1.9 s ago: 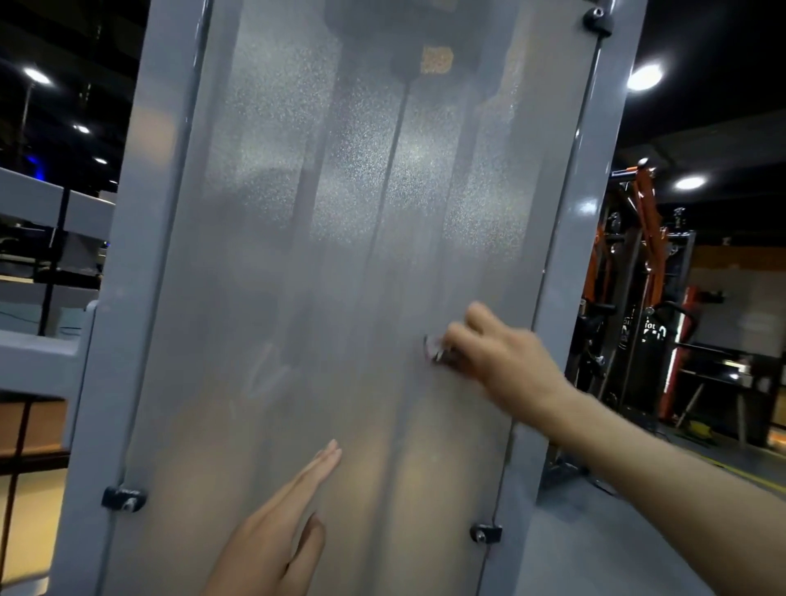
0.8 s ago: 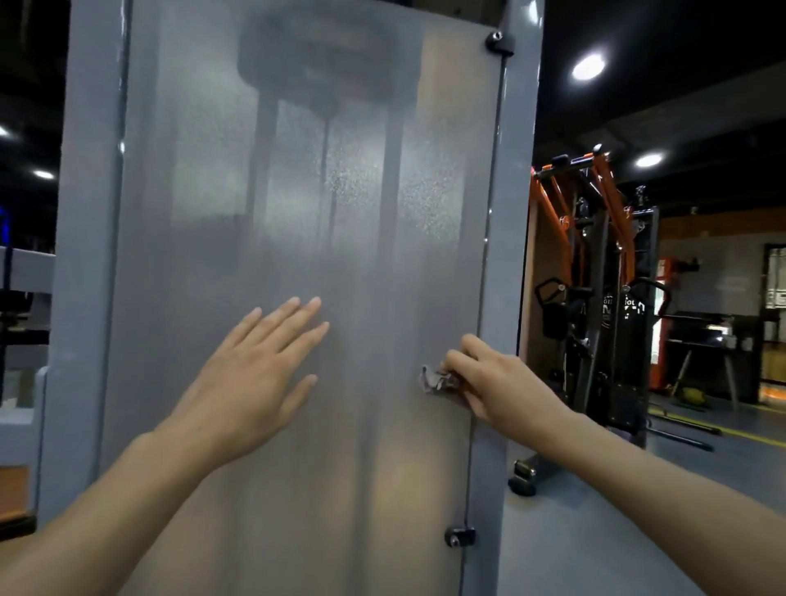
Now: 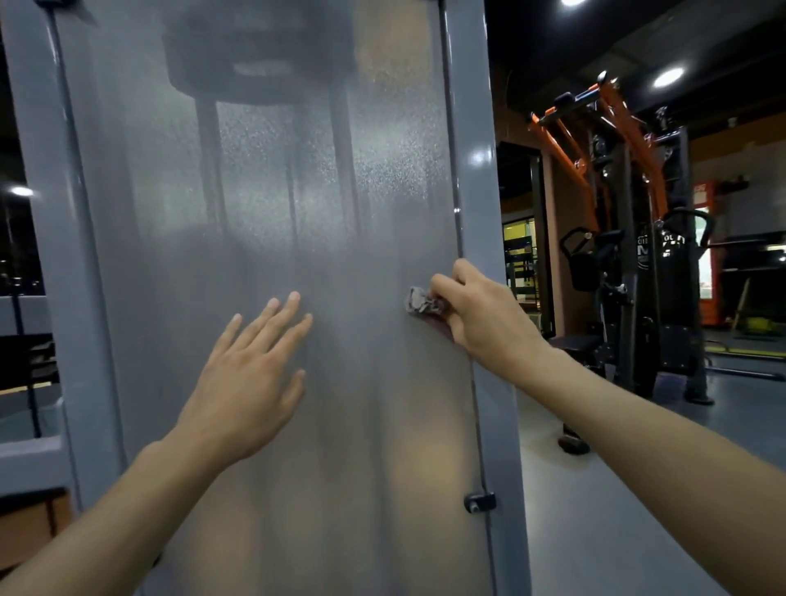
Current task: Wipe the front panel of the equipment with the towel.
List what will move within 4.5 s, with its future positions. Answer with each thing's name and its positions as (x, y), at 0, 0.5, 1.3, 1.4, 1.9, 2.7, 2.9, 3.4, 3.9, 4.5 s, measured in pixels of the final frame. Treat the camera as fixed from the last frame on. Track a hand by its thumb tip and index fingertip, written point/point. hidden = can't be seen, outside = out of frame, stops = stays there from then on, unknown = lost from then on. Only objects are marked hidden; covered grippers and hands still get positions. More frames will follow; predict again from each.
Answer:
small purple towel: (424, 302) (437, 368) (440, 408) (437, 468) (419, 398) (396, 495) (386, 355) (362, 412) (341, 462) (317, 414)
left hand: (298, 372)/(306, 318) (303, 374)/(307, 314) (302, 378)/(311, 316) (301, 380)/(310, 316) (298, 381)/(302, 316) (297, 552)/(322, 485) (290, 551)/(316, 485) (271, 559)/(293, 491) (260, 547)/(267, 492) (248, 549)/(258, 492)
right hand: (429, 306)/(444, 297) (447, 375)/(457, 364) (457, 415)/(463, 408) (455, 482)/(461, 471) (433, 406)/(435, 397) (409, 512)/(403, 498) (398, 357)/(404, 351) (371, 412)/(375, 403) (351, 463)/(353, 452) (327, 414)/(328, 408)

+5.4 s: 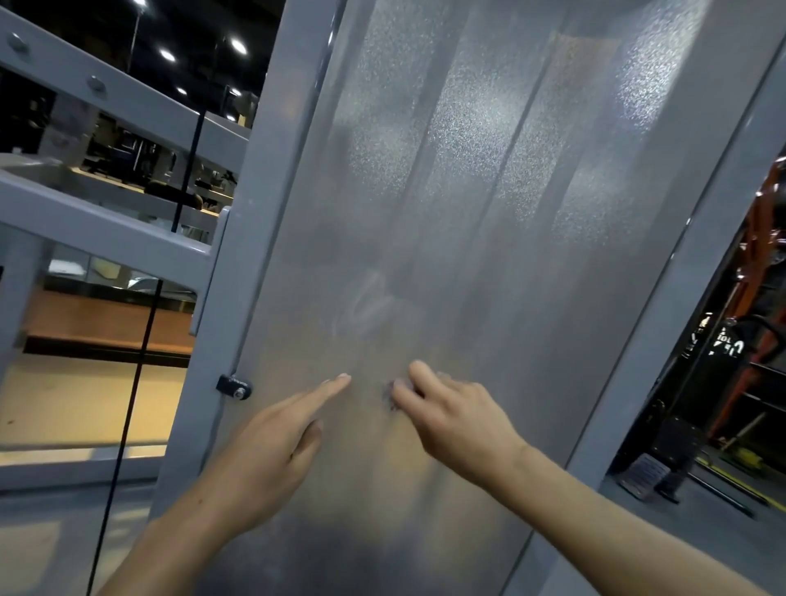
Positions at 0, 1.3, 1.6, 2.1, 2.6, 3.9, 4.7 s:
small purple towel: (394, 394) (374, 345) (394, 285) (399, 248) (363, 277) (310, 238) (251, 301)
left hand: (314, 419)/(347, 370) (306, 415)/(342, 366) (302, 413)/(336, 363) (285, 408)/(322, 361) (282, 412)/(322, 368) (266, 411)/(312, 372) (252, 416)/(301, 374)
right hand: (416, 399)/(408, 392) (391, 353)/(393, 343) (401, 299)/(407, 287) (407, 255)/(419, 249) (375, 285)/(380, 277) (331, 252)/(327, 241) (283, 289)/(277, 288)

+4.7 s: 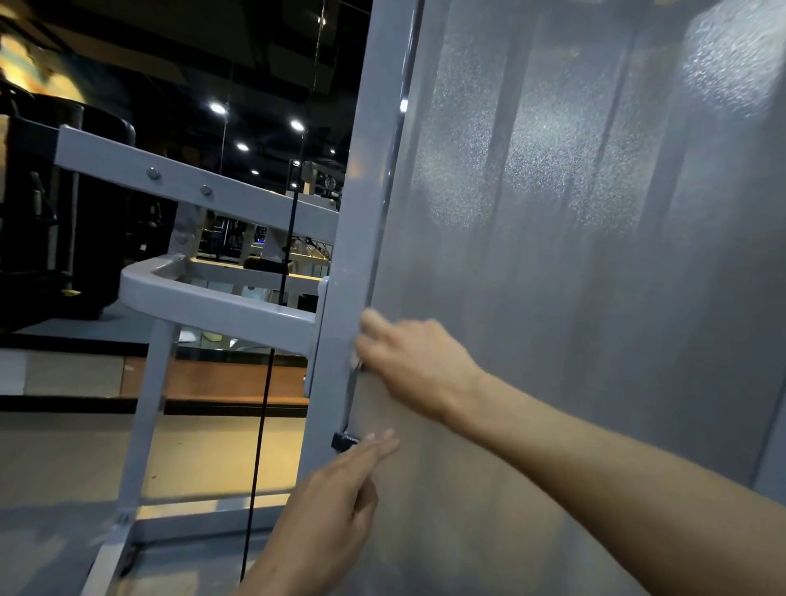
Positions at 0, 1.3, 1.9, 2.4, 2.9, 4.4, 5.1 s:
small purple towel: (357, 361) (349, 441) (364, 463) (350, 442) (349, 438) (467, 428) (373, 398)
left hand: (371, 475)/(412, 429) (339, 495)/(383, 482) (311, 488)/(352, 493) (312, 482)/(352, 485) (305, 483)/(347, 488) (466, 437)/(470, 438) (367, 411)/(370, 404)
right hand: (385, 347)/(378, 346) (374, 494)/(369, 456) (391, 454)/(374, 446) (355, 435)/(357, 434) (360, 442)/(361, 441) (500, 565)/(506, 582) (523, 580)/(528, 595)

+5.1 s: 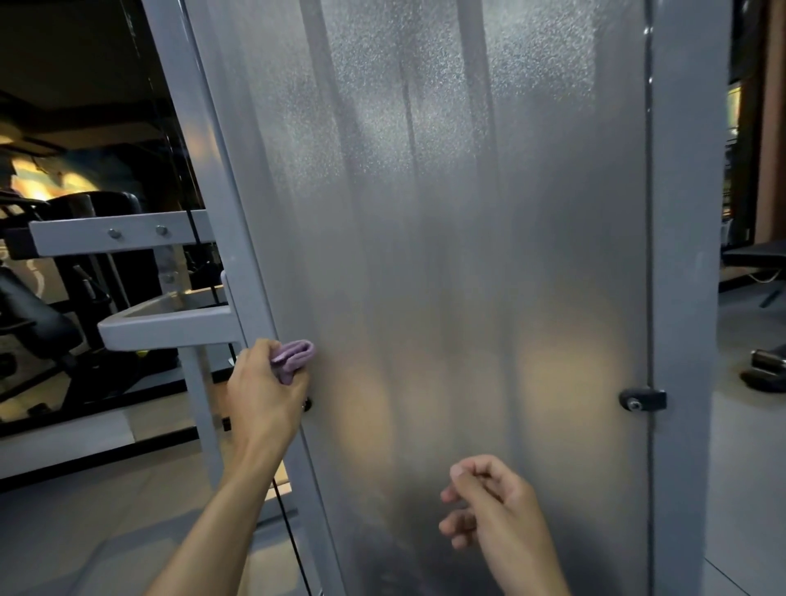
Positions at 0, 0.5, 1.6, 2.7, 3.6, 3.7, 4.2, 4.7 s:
small purple towel: (291, 359) (395, 391) (494, 392) (584, 386) (622, 388) (627, 386) (654, 396) (635, 397)
left hand: (291, 371)/(287, 364) (400, 408)/(397, 392) (486, 403)/(480, 399) (573, 388)/(573, 374) (616, 393)/(600, 387) (624, 396)/(604, 393) (646, 395)/(640, 392) (630, 401)/(612, 403)
right hand: (452, 472)/(454, 483) (468, 460)/(468, 458) (518, 448)/(519, 440) (587, 449)/(583, 439) (658, 464)/(653, 450) (671, 465)/(664, 450) (697, 474)/(690, 465) (665, 478)/(658, 468)

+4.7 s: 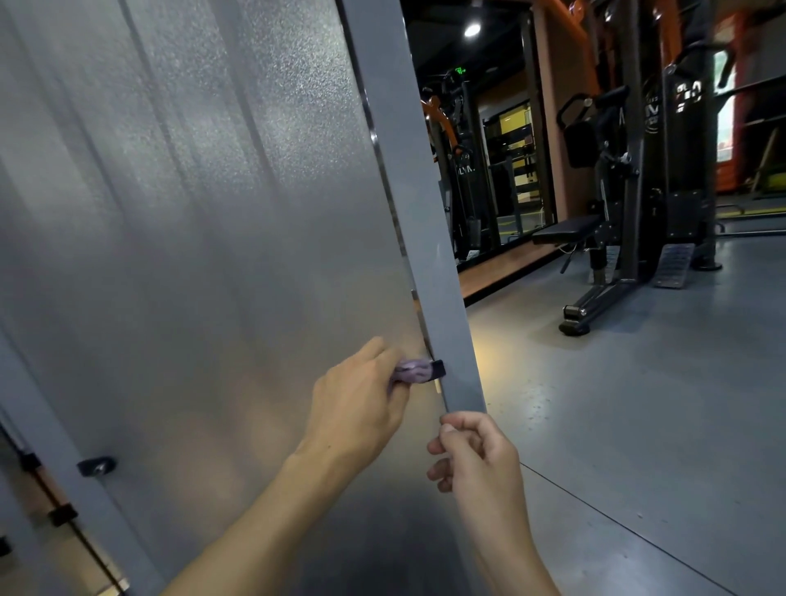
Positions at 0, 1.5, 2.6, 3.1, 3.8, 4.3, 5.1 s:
small purple towel: (414, 371) (399, 371) (322, 475) (302, 498) (445, 412) (443, 416) (444, 420)
left hand: (409, 376)/(400, 381) (405, 369)/(403, 373) (334, 475)/(338, 474) (251, 507)/(292, 501) (268, 524)/(294, 484) (289, 511)/(310, 483) (284, 517)/(307, 491)
right hand: (444, 432)/(436, 425) (444, 446)/(437, 443) (339, 500)/(330, 484) (301, 506)/(294, 498) (443, 401)/(441, 403) (442, 403)/(439, 402) (443, 420)/(427, 412)

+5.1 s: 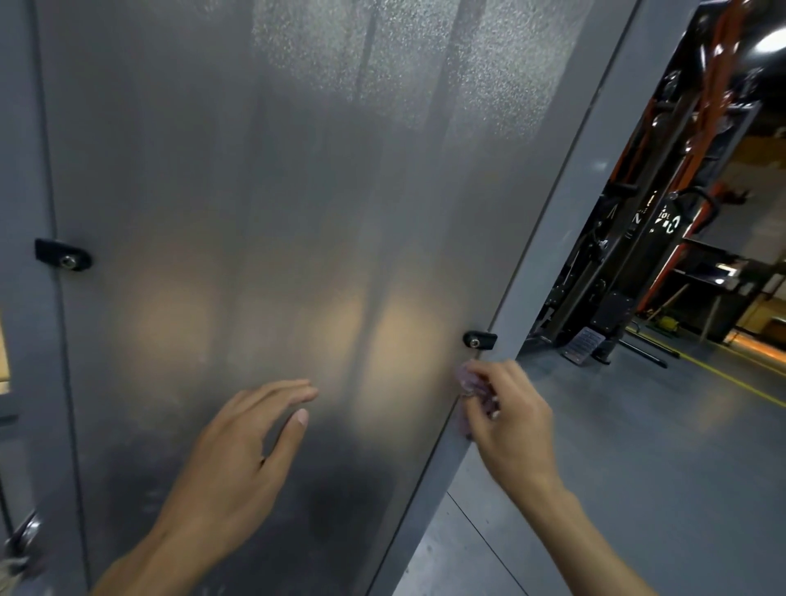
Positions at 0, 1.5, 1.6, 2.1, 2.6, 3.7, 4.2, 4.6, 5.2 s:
small purple towel: (475, 390) (441, 339) (436, 330) (401, 371) (364, 415) (294, 431) (278, 432) (264, 342) (230, 371)
left hand: (302, 414)/(320, 397) (248, 415)/(269, 399) (249, 416)/(270, 400) (254, 419)/(274, 401) (242, 419)/(263, 401) (218, 406)/(243, 387) (200, 411)/(227, 391) (190, 408)/(212, 379) (167, 395)/(185, 361)
right hand: (470, 388)/(466, 375) (461, 347)/(440, 333) (450, 335)/(434, 330) (417, 376)/(404, 370) (377, 420)/(367, 419) (305, 443)/(298, 435) (279, 457)/(268, 441) (283, 350)/(265, 347) (250, 379)/(230, 376)

